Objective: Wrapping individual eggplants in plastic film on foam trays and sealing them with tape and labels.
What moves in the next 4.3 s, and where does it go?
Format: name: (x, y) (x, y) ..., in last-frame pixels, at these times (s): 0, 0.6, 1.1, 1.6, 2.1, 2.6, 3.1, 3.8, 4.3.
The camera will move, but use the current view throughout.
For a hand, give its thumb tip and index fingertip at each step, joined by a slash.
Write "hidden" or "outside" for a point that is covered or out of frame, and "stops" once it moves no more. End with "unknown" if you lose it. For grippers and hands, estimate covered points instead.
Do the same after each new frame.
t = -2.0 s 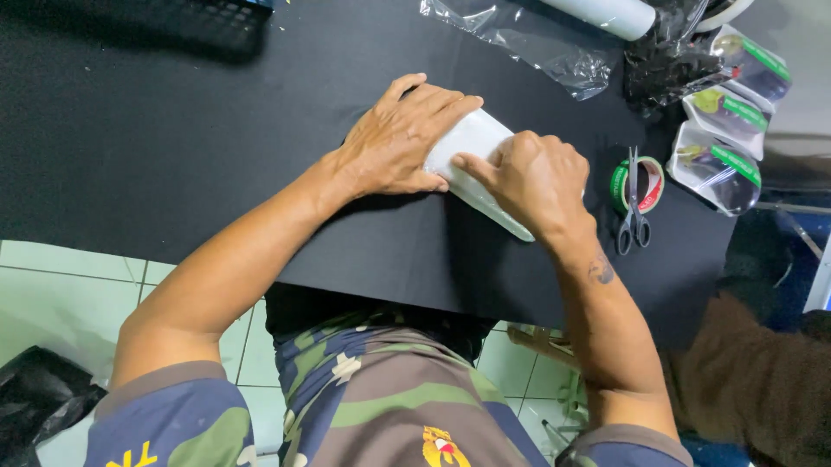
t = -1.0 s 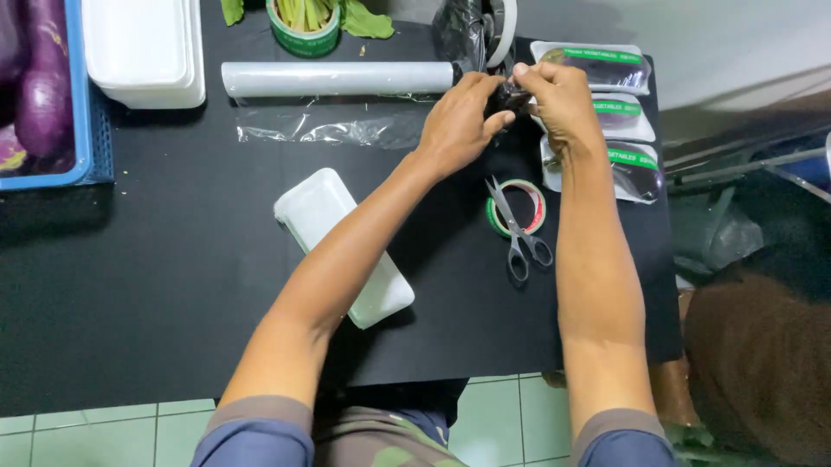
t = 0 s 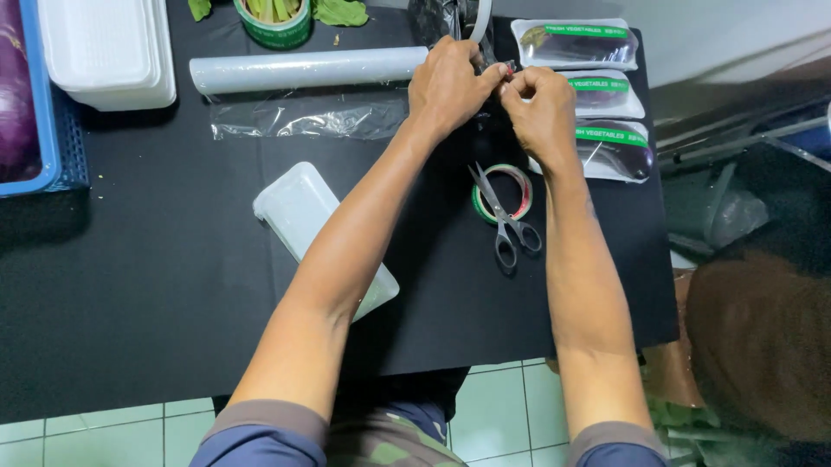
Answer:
white foam tray with wrapped eggplant: (325, 243) (330, 237) (339, 233) (355, 239) (359, 238) (332, 245) stops
left hand: (503, 66)/(475, 76) (256, 208)/(235, 173) (343, 255)/(255, 173) (347, 265)/(276, 184) (351, 265)/(292, 195) (326, 252)/(285, 196) (476, 105)/(466, 70) (504, 67)/(470, 70) (432, 88)/(422, 68)
right hand: (505, 87)/(511, 105) (364, 260)/(369, 254) (335, 219)/(345, 225) (300, 198)/(323, 204) (307, 207)/(361, 160) (360, 213)/(362, 224) (492, 45)/(488, 61) (507, 85)/(502, 105) (474, 120)/(475, 147)

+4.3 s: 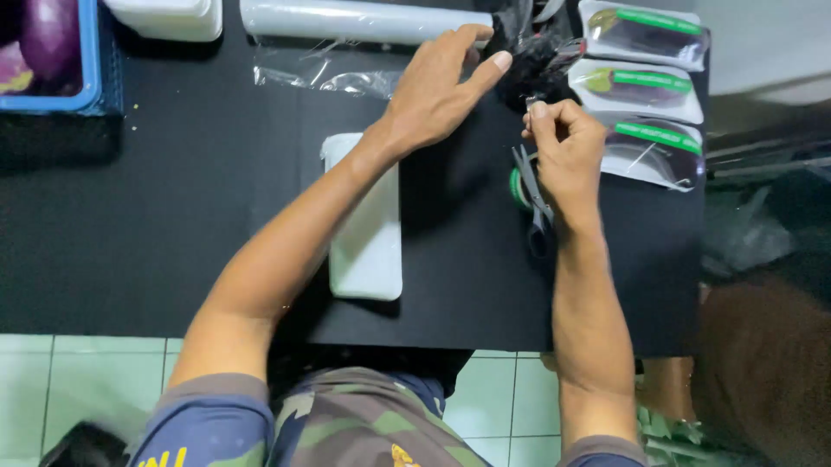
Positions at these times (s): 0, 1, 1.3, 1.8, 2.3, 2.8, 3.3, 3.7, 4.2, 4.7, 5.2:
white foam tray with wrapped eggplant: (364, 217) (373, 216) (360, 215) (365, 216) (365, 216) (365, 216) (373, 218) (377, 222) (388, 218) (378, 220) (378, 220)
left hand: (503, 60)/(492, 37) (368, 265)/(350, 160) (385, 238)/(364, 135) (535, 82)/(533, 47) (560, 47)/(529, 50) (563, 44)/(529, 54) (399, 185)/(403, 149) (407, 192)/(408, 159) (413, 189)/(416, 147) (540, 94)/(530, 38) (561, 31)/(525, 67)
right hand: (537, 102)/(532, 131) (348, 219)/(417, 216) (505, 131)/(508, 140) (561, 26)/(558, 47) (554, 67)/(547, 94) (572, 62)/(562, 88) (403, 263)/(416, 276) (357, 263)/(380, 269) (414, 240)/(416, 240) (595, 19)/(560, 43) (554, 65)/(548, 90)

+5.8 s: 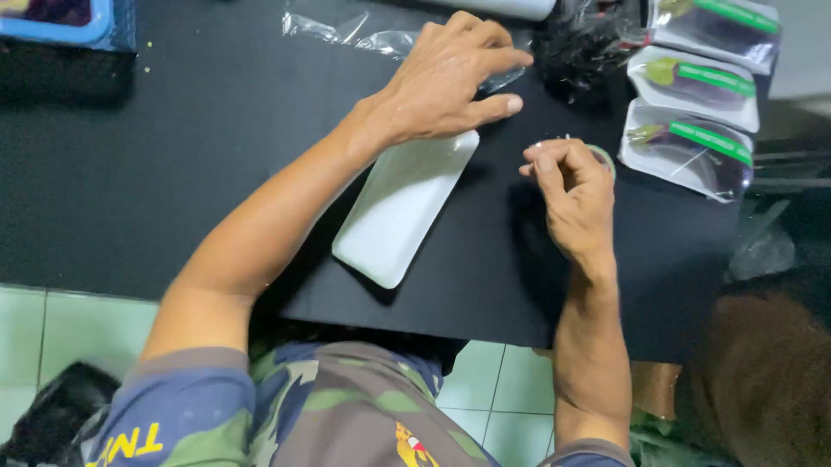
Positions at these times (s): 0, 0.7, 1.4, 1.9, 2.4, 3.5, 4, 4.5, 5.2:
white foam tray with wrapped eggplant: (408, 197) (413, 210) (412, 198) (412, 198) (412, 198) (417, 220) (404, 219) (417, 219) (430, 175)
left hand: (517, 102)/(528, 61) (478, 177)/(473, 139) (573, 75)/(571, 7) (647, 10)/(598, 37) (607, 30)/outside (483, 190)/(478, 148) (473, 167)/(478, 156) (471, 83)/(473, 132) (348, 201)/(345, 187)
right hand: (542, 150)/(531, 164) (375, 252)/(408, 257) (687, 6)/(672, 3) (635, 39)/(620, 72) (647, 71)/(632, 98) (400, 302)/(425, 292) (374, 264)/(407, 217) (423, 307)/(440, 249) (499, 170)/(525, 124)

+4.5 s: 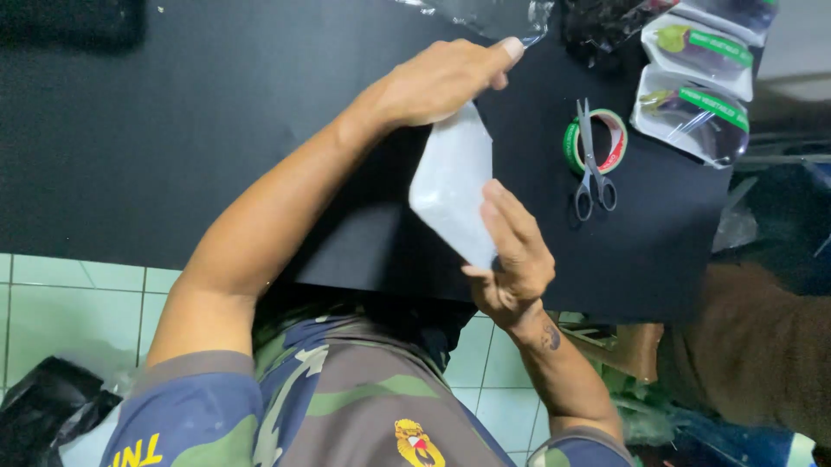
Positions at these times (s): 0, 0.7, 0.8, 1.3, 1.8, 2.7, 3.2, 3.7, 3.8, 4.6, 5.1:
white foam tray with wrapped eggplant: (457, 182) (461, 141) (444, 162) (449, 148) (428, 120) stops
black-handled scissors: (590, 165) (590, 165) (590, 165) (590, 165) (590, 165) (558, 178) (568, 198) stops
green printed tape roll: (596, 141) (596, 141) (596, 141) (596, 141) (596, 141) (596, 141) (605, 71) outside outside outside outside
left hand: (517, 40)/(501, 99) (375, 169)/(366, 156) (368, 140)/(362, 121) (393, 191)/(427, 92) (395, 164)/(392, 65) (382, 166)/(385, 70) (492, 143)/outside (591, 49)/outside (575, 41)/outside (553, 38)/outside (542, 50)/outside
right hand: (471, 267)/(486, 209) (532, 135)/(554, 90) (506, 140)/(522, 97) (483, 199)/(495, 103) (435, 159)/(471, 80) (550, 187)/(562, 183) (606, 100)/(608, 89) (558, 55)/(556, 33) (555, 41)/(551, 6) (598, 46)/(634, 1) (593, 18)/(613, 2)

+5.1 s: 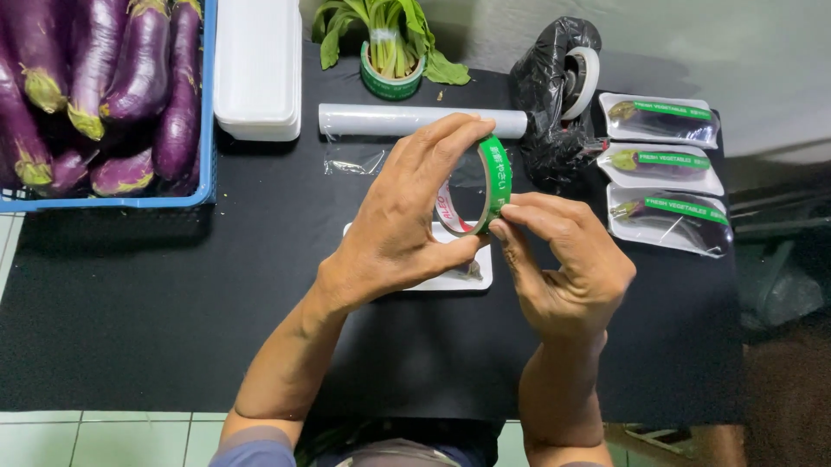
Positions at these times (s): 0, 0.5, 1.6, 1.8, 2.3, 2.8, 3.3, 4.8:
green printed tape roll: (473, 185) (470, 182) (455, 188) (451, 192) (440, 211) (446, 241) (454, 257) (472, 260)
left hand: (475, 230)/(489, 127) (476, 226)/(481, 122) (464, 230)/(467, 130) (460, 238)/(465, 133) (455, 258)/(455, 157) (459, 290)/(468, 212) (455, 316)/(499, 218) (474, 307)/(487, 226)
right hand: (497, 216)/(504, 210) (493, 213)/(500, 211) (482, 217)/(491, 187) (479, 210)/(477, 198) (471, 213)/(476, 218) (499, 230)/(504, 243) (521, 230)/(515, 230) (570, 240)/(602, 237)

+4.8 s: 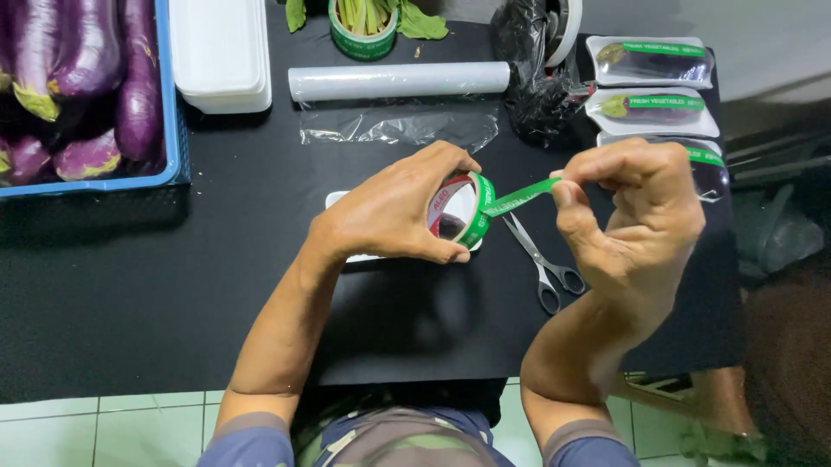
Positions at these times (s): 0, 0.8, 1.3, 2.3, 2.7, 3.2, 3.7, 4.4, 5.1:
black-handled scissors: (539, 261) (539, 261) (539, 261) (539, 261) (539, 261) (539, 261) (539, 261) (544, 262) (553, 286)
green printed tape roll: (460, 210) (466, 236) (469, 245) (443, 279) (435, 277) (437, 281) (438, 284) (437, 288) (432, 289)
left hand: (466, 261)/(475, 176) (464, 270)/(513, 170) (473, 271)/(503, 260) (460, 288)/(460, 166) (453, 289)/(459, 181) (451, 282)/(455, 173) (456, 287)/(461, 173) (450, 300)/(474, 183) (448, 304)/(476, 184)
right hand: (560, 178)/(593, 171) (546, 195)/(547, 177) (494, 233)/(495, 192) (471, 286)/(452, 281) (455, 291)/(445, 279) (448, 298)/(441, 281) (447, 301)/(442, 284) (550, 305)/(568, 271) (564, 320)/(560, 289)

